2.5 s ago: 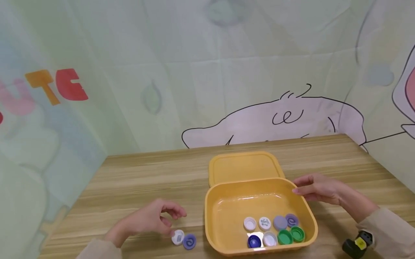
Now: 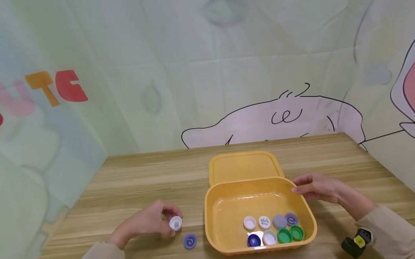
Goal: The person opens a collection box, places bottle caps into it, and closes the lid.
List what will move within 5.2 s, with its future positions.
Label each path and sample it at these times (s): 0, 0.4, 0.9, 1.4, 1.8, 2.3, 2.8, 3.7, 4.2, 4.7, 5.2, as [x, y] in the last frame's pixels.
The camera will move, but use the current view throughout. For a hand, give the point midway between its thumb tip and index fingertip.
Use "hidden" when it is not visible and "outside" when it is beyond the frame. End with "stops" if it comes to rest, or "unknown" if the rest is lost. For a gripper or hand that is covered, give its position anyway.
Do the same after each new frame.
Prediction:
white bottle cap with QR code: [176, 223] [179, 214] [186, 204] [197, 199] [208, 197] [220, 192] [228, 191] [242, 190] [251, 192] [262, 193] [275, 197]
left hand: [171, 226] [175, 215] [182, 205] [192, 202] [202, 200] [214, 195] [222, 194] [236, 193] [245, 194] [256, 195] [268, 200]

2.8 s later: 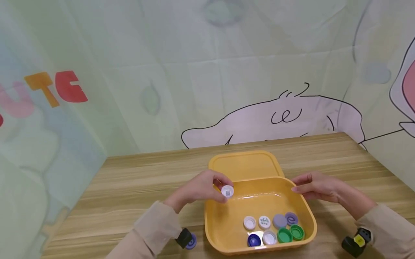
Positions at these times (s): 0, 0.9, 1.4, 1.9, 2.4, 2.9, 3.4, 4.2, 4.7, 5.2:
white bottle cap with QR code: [228, 191] [242, 190] [251, 192] [262, 192] [275, 197] [282, 204] [285, 207] stops
left hand: [222, 194] [235, 193] [245, 194] [256, 195] [268, 200] [274, 206] [277, 208] [276, 206] [274, 201] [261, 198]

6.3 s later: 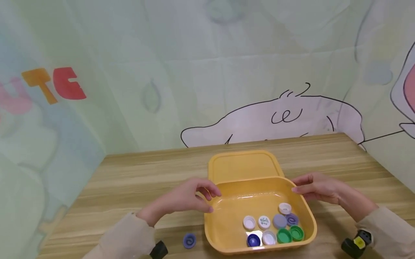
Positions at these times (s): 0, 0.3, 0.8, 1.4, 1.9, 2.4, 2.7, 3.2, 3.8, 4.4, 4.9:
purple bottle cap with swirl: [189, 241] [189, 241] [189, 241] [187, 241] [187, 239] [187, 230] [188, 223] [190, 217] [198, 210] [208, 206] [215, 202]
left hand: [209, 203] [193, 214] [186, 229] [185, 242] [185, 241] [186, 231] [185, 224] [188, 219] [194, 211] [204, 209] [210, 204]

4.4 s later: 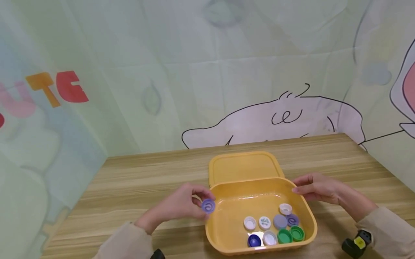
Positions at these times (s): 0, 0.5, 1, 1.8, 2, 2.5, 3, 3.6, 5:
purple bottle cap with swirl: [208, 206] [215, 202] [229, 195] [244, 193] [249, 194] [259, 194] [273, 207] [276, 211] [274, 211]
left hand: [204, 209] [210, 205] [224, 198] [240, 195] [244, 195] [254, 197] [268, 208] [271, 213] [268, 209]

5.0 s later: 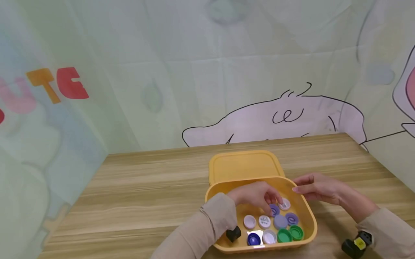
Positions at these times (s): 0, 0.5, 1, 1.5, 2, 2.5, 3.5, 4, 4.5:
yellow box lid: [246, 169] [246, 169] [246, 169] [246, 169] [246, 169] [246, 167] [246, 164] [242, 151] [244, 159]
left hand: [268, 208] [268, 194] [236, 171] [204, 165] [203, 173] [206, 174] [206, 163] [201, 150] [199, 158]
right hand: [280, 186] [280, 186] [279, 183] [279, 175] [275, 173] [269, 168] [268, 164] [268, 151] [270, 152]

